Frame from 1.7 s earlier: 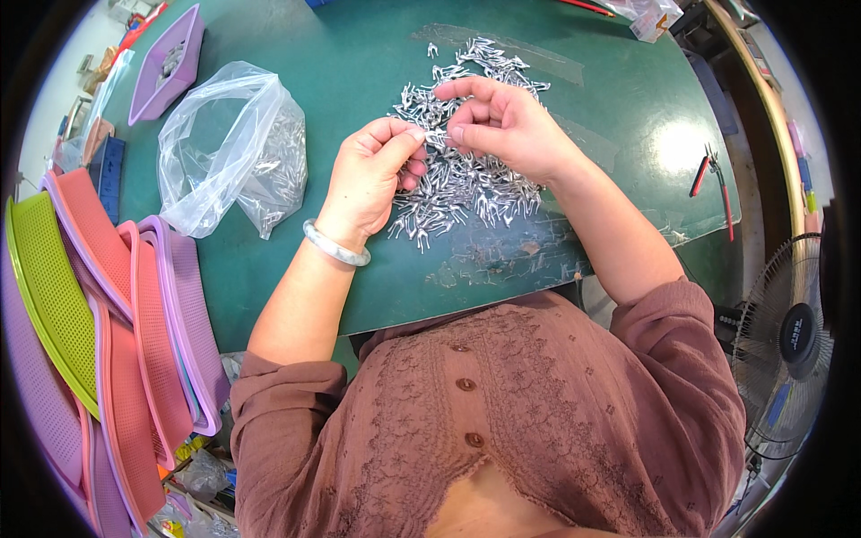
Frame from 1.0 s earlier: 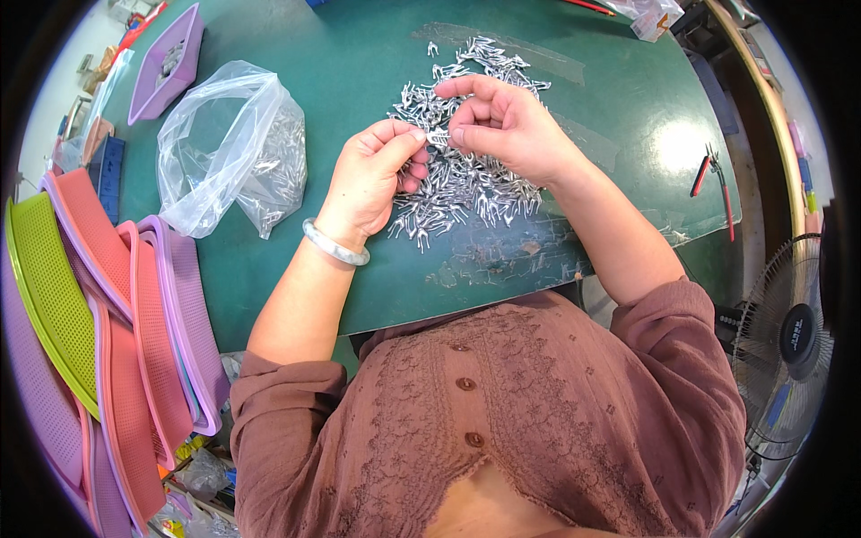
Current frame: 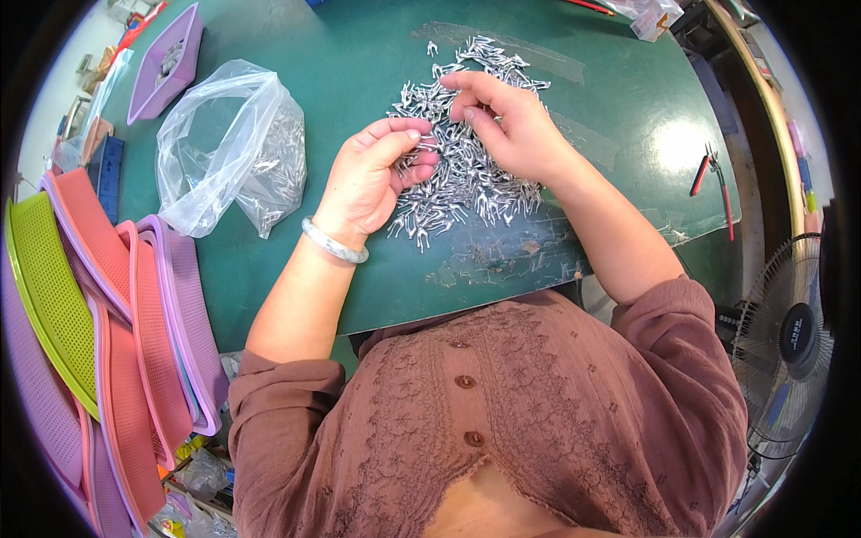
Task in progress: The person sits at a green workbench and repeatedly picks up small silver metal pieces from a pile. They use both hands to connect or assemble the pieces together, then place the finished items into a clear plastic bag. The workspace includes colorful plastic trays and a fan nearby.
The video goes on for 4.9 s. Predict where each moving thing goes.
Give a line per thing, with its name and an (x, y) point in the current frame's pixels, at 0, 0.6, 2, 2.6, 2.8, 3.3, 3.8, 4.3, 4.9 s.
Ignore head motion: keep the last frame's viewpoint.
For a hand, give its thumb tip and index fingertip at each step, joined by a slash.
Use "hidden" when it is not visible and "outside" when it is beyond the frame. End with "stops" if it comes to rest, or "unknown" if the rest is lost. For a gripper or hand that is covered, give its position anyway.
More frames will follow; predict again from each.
forked silver metal piece: hidden hidden hidden hidden (440, 142) (435, 136) (434, 135) (407, 124) hidden
left hand: (414, 134)/(425, 127) (414, 140)/(424, 128) (410, 133)/(423, 127) (407, 128)/(413, 127) (424, 135)/(426, 133) (417, 132)/(421, 134) (414, 129)/(422, 131) (401, 121)/(409, 126) (412, 131)/(417, 128)
right hand: (470, 114)/(449, 83) (462, 126)/(444, 99) (450, 132)/(435, 93) (458, 144)/(432, 115) (457, 140)/(433, 105) (454, 132)/(436, 100) (452, 135)/(438, 95) (456, 130)/(439, 97) (455, 129)/(435, 94)

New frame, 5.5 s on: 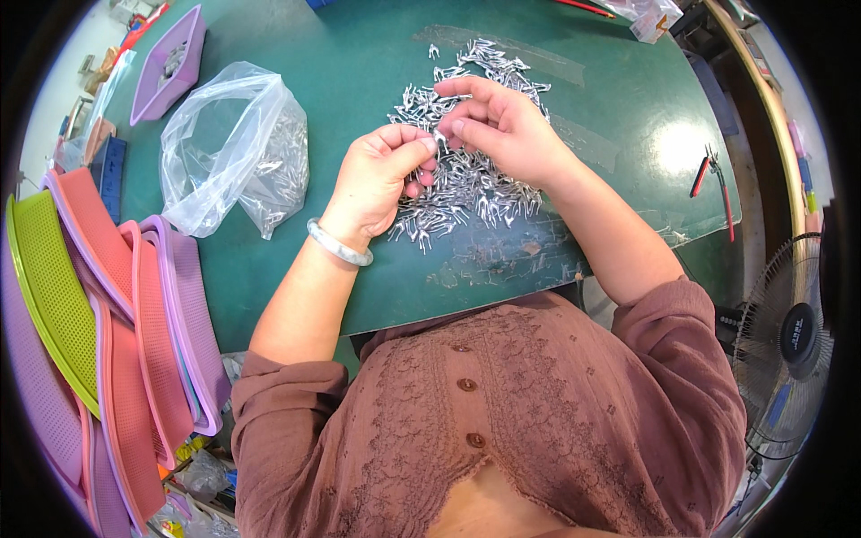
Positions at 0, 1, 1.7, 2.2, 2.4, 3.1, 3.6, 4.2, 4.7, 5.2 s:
bunch of small silver metal pieces: (413, 176) (412, 173) (405, 167) (194, 127) hidden hidden hidden hidden hidden hidden
forked silver metal piece: (439, 139) (432, 132) (410, 137) hidden hidden hidden hidden hidden hidden hidden
left hand: (431, 141)/(432, 142) (425, 139)/(436, 126) (411, 134)/(424, 127) (185, 103)/(193, 90) (236, 97)/(229, 83) (434, 140)/(446, 145) (425, 140)/(428, 135) (409, 145)/(415, 135) (449, 145)/(450, 150) (452, 133)/(446, 139)

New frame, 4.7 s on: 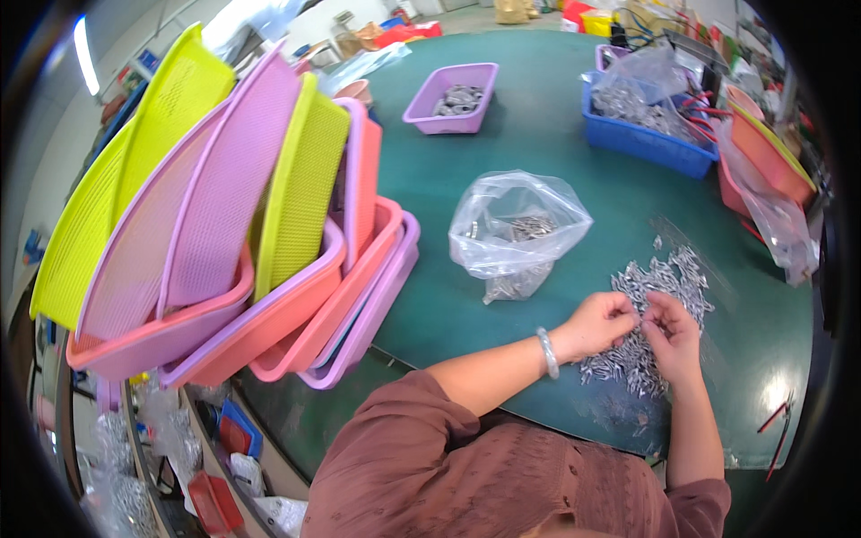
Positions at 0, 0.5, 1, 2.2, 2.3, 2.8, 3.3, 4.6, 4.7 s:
left hand: (636, 319)/(634, 323) (643, 312)/(637, 314) (644, 311)/(643, 310) (633, 297)/(641, 299) (627, 293)/(635, 295) (616, 282)/(621, 287) (620, 287)/(625, 291) (629, 296)/(637, 296) (629, 296)/(637, 297)
right hand: (645, 326)/(649, 297) (658, 319)/(657, 284) (659, 312)/(658, 281) (653, 313)/(662, 280) (655, 311)/(661, 280) (636, 337)/(628, 312) (641, 327)/(640, 295) (646, 319)/(657, 279) (646, 319)/(657, 280)

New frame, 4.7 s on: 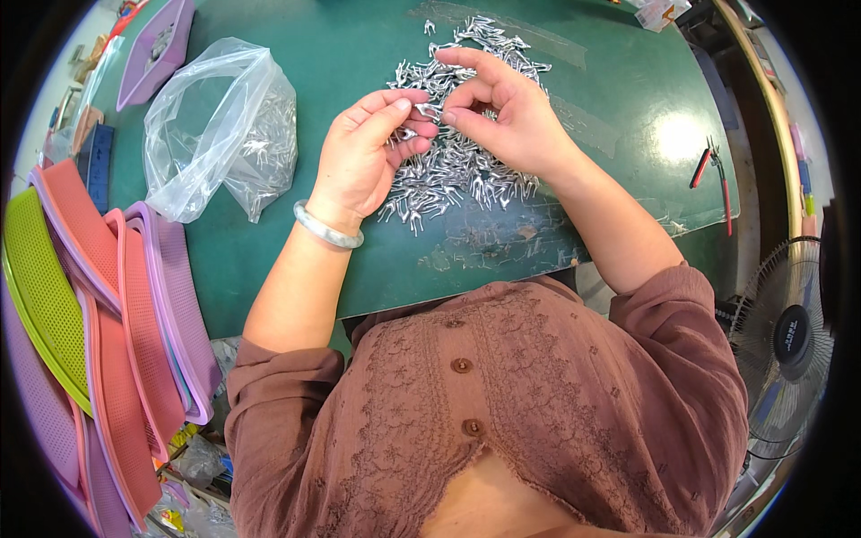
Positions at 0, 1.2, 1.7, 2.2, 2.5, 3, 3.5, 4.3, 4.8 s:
bunch of small silver metal pieces: (401, 134) (404, 159) (401, 154) (374, 123) (375, 124) (395, 155) (391, 148) (386, 136) (385, 137)
forked silver metal piece: hidden (437, 113) (437, 113) (380, 91) hidden hidden hidden hidden hidden
left hand: (407, 102)/(422, 98) (426, 120)/(436, 132) (423, 118)/(425, 116) (364, 98)/(374, 93) (368, 95)/(375, 94) (420, 114)/(426, 119) (415, 112)/(420, 117) (397, 95)/(406, 110) (435, 159)/(424, 147)
right hand: (451, 116)/(439, 64) (455, 101)/(447, 55) (456, 100)/(445, 55) (455, 151)/(434, 122) (457, 157)/(434, 135) (457, 109)/(445, 74) (455, 112)/(439, 79) (451, 118)/(434, 87) (456, 129)/(426, 110)

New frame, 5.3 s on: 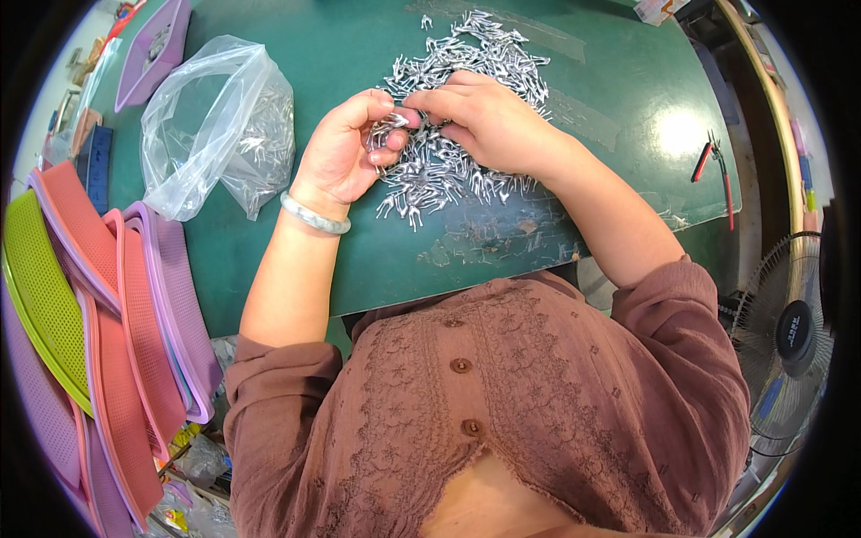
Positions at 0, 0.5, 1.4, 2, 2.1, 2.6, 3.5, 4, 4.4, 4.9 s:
bunch of small silver metal pieces: (383, 132) (396, 154) (391, 138) (385, 131) (384, 132) (393, 142) (396, 152) (396, 148) (396, 145) (396, 140)
forked silver metal piece: hidden (434, 107) (420, 104) (400, 113) hidden hidden hidden hidden hidden hidden
left hand: (385, 102)/(393, 104) (425, 111)/(423, 110) (403, 104)/(411, 106) (385, 101)/(399, 104) (385, 101)/(397, 103) (410, 101)/(408, 118) (420, 117)/(424, 118) (439, 114)/(440, 129) (415, 97)/(421, 110) (405, 101)/(431, 95)
right hand: (444, 123)/(414, 101) (446, 105)/(431, 70) (455, 142)/(424, 97) (458, 134)/(423, 106) (457, 138)/(419, 110) (459, 131)/(423, 98) (452, 134)/(416, 94) (445, 108)/(432, 62) (445, 115)/(428, 66) (450, 106)/(441, 48)

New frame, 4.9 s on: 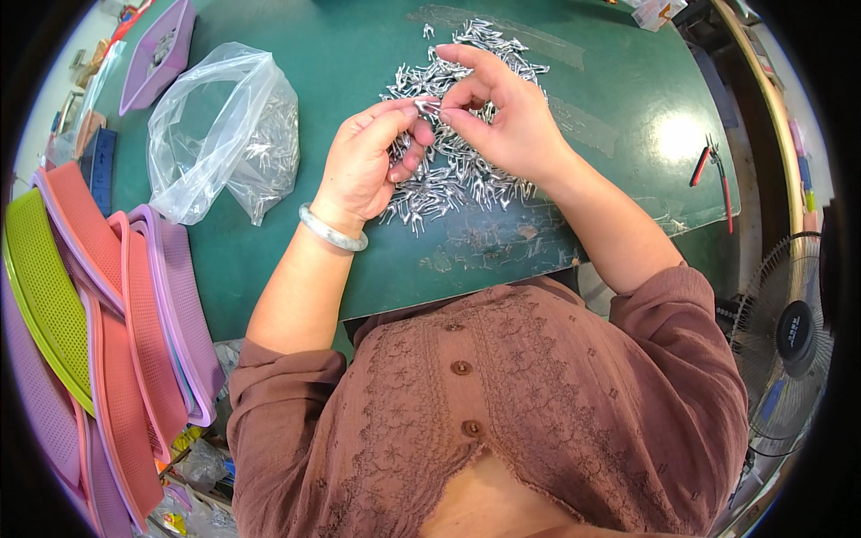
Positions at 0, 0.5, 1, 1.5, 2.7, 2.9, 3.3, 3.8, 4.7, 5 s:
bunch of small silver metal pieces: (398, 148) (389, 137) (403, 158) (406, 158) (393, 143) (401, 160) (398, 156) (399, 146) (197, 86) (198, 127)
left hand: (408, 109)/(433, 103) (389, 100)/(407, 112) (423, 121)/(435, 124) (424, 123)/(438, 133) (399, 109)/(411, 111) (426, 120)/(428, 121) (422, 116)/(422, 119) (409, 109)/(424, 108) (248, 50)/(259, 29) (183, 101)/(187, 88)
right hand: (451, 114)/(443, 58) (469, 130)/(437, 107) (460, 103)/(443, 70) (458, 101)/(442, 68) (462, 126)/(440, 95) (456, 119)/(439, 84) (455, 115)/(439, 82) (456, 110)/(445, 57) (464, 99)/(449, 73) (462, 91)/(449, 70)

